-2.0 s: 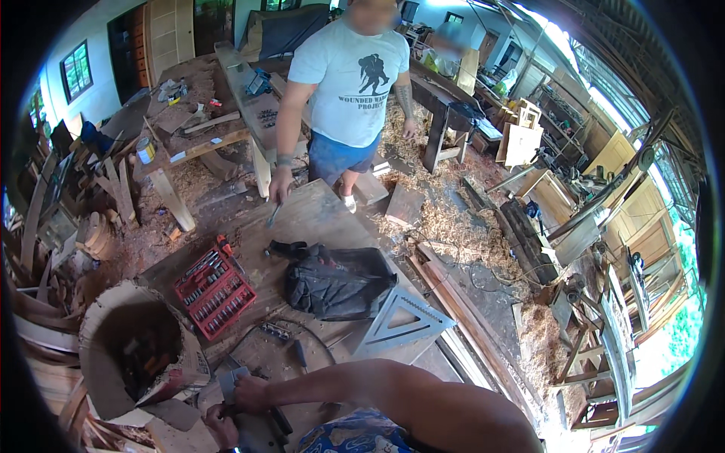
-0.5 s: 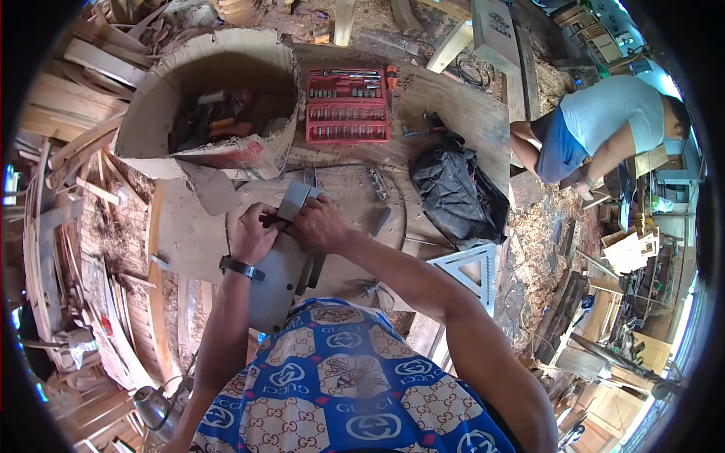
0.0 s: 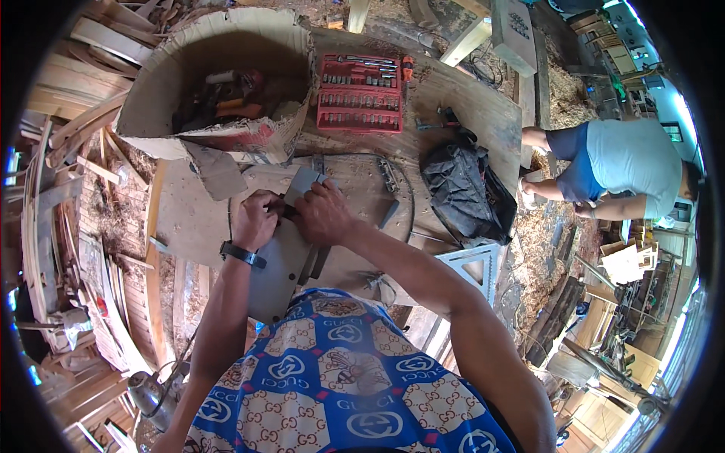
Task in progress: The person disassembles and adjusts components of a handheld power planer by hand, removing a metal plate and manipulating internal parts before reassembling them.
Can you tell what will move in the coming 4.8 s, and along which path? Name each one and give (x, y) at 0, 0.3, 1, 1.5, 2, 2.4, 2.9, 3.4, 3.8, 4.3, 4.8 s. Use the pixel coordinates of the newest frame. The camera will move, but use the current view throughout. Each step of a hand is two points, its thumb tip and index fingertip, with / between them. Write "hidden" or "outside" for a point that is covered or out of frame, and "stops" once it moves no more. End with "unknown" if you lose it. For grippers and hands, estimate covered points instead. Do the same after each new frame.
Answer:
left hand: (276, 209)/(277, 205) (280, 209)/(280, 204) (277, 210)/(278, 201) (283, 209)/(280, 204) (280, 207)/(278, 204) (281, 210)/(278, 206) (281, 210)/(279, 208) (279, 210)/(279, 205) (283, 215)/(284, 206) (290, 217)/(286, 210) (294, 220)/(292, 211)
right hand: (295, 217)/(308, 211) (300, 217)/(308, 211) (296, 217)/(307, 212) (295, 216)/(308, 212) (358, 183)/(354, 176) (343, 191)/(337, 187) (316, 201)/(308, 194) (302, 212)/(300, 208) (301, 216)/(300, 211) (428, 136)/(429, 122) (429, 132)/(427, 122)

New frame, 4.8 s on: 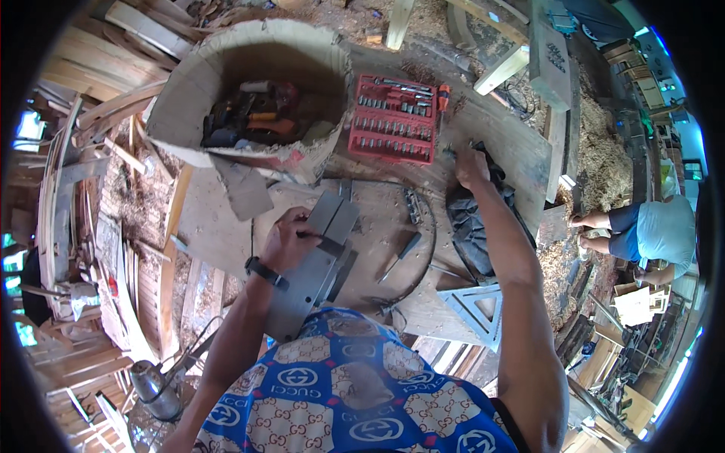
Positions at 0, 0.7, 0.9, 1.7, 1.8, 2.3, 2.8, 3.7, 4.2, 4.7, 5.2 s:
metal ratchet wrench: (454, 154) (377, 278) (362, 295) (349, 304) (343, 294) (322, 245) (318, 235) (309, 234) (308, 236) (312, 231) (302, 234)
left hand: (317, 242)/(315, 233) (315, 231)/(312, 221) (314, 229)/(311, 220) (318, 223)/(317, 218) (317, 221)/(318, 215) (307, 214)/(310, 208) (305, 216)/(306, 212) (296, 209)/(301, 205) (301, 219)/(303, 210) (313, 222)/(308, 208) (309, 224)/(307, 207)
right hand: (458, 165)/(458, 154) (375, 255)/(372, 256) (366, 266)/(362, 271) (361, 274)/(368, 261) (355, 267)/(362, 250) (332, 221)/(330, 203) (325, 216)/(321, 201) (316, 218)/(312, 205) (319, 222)/(320, 210) (333, 210)/(331, 202) (327, 222)/(329, 210)

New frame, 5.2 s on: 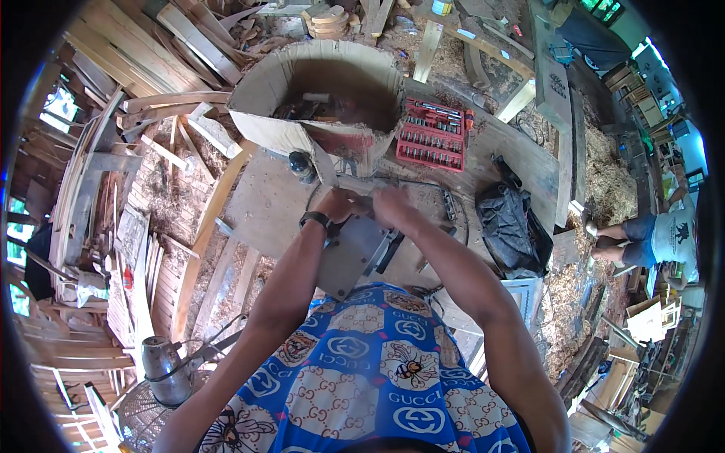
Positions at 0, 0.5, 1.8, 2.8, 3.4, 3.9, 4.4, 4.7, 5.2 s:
left hand: (363, 212)/(360, 200) (366, 211)/(363, 204) (363, 210)/(361, 204) (362, 208)/(360, 200) (364, 208)/(361, 198) (364, 207)/(363, 191) (360, 206)/(360, 199) (362, 197)/(360, 193) (367, 198)/(362, 194)
right hand: (381, 210)/(382, 202) (380, 213)/(382, 208) (382, 209)/(381, 203) (383, 212)/(384, 204) (383, 208)/(383, 204) (385, 201)/(385, 197) (383, 204)/(382, 199) (383, 200)/(374, 187) (383, 196)/(375, 181)

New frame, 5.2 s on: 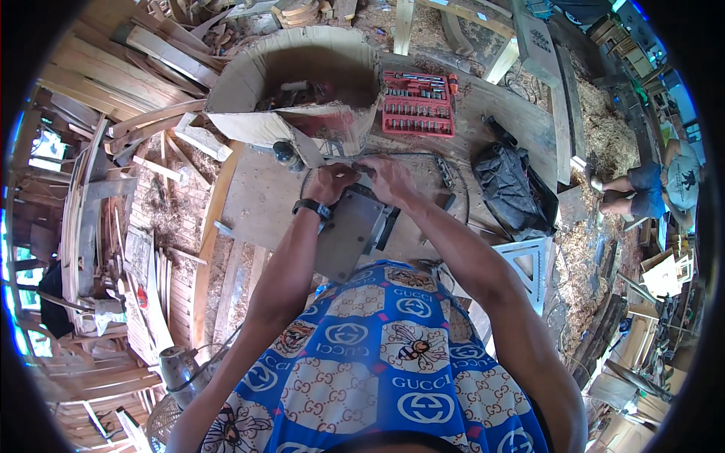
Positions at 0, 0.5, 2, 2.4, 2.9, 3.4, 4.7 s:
metal ratchet wrench: (369, 170) (427, 186) hidden hidden hidden hidden hidden
left hand: (356, 177)/(352, 174) (352, 173)/(350, 169) (341, 186)/(349, 182) (340, 187)/(347, 182) (338, 187)/(339, 187) (337, 185)/(344, 183) (358, 195)/(363, 188)
right hand: (371, 172)/(361, 159) (426, 190)/(428, 181) (365, 182)/(361, 180) (364, 184)/(360, 178) (355, 184)/(358, 180) (359, 184)/(358, 183) (379, 183)/(371, 181)

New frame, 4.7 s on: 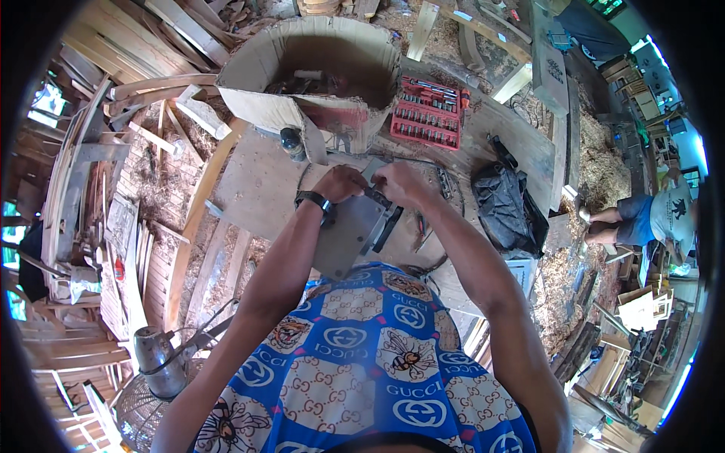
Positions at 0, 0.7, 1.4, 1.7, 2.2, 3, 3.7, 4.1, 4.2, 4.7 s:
grey handheld power planer: (352, 223) (350, 223) (344, 214) (334, 209) (337, 218) (348, 220) stops
left hand: (358, 194)/(364, 187) (352, 193)/(359, 184) (326, 183)/(325, 174) (323, 180)/(323, 176) (329, 177)/(334, 174) (346, 181)/(353, 180) (347, 180)/(360, 180) (345, 178)/(352, 171) (349, 178)/(357, 170) (363, 192)/(360, 185)
right hand: (382, 185)/(374, 182) (364, 189)/(369, 184) (359, 185)/(365, 186) (353, 185)/(359, 186) (361, 192)/(364, 189) (360, 191)/(372, 190) (372, 187)/(376, 185) (370, 187)/(378, 185) (373, 187)/(377, 184) (384, 190)/(372, 185)

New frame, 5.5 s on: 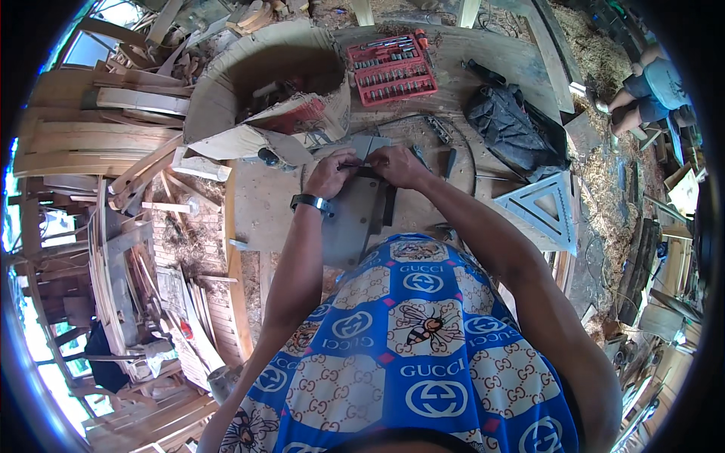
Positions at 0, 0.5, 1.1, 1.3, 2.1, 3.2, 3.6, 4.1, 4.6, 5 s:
right hand: (379, 164)/(370, 159) (371, 171)/(370, 167) (379, 172)/(376, 169) (382, 172)/(376, 169) stops

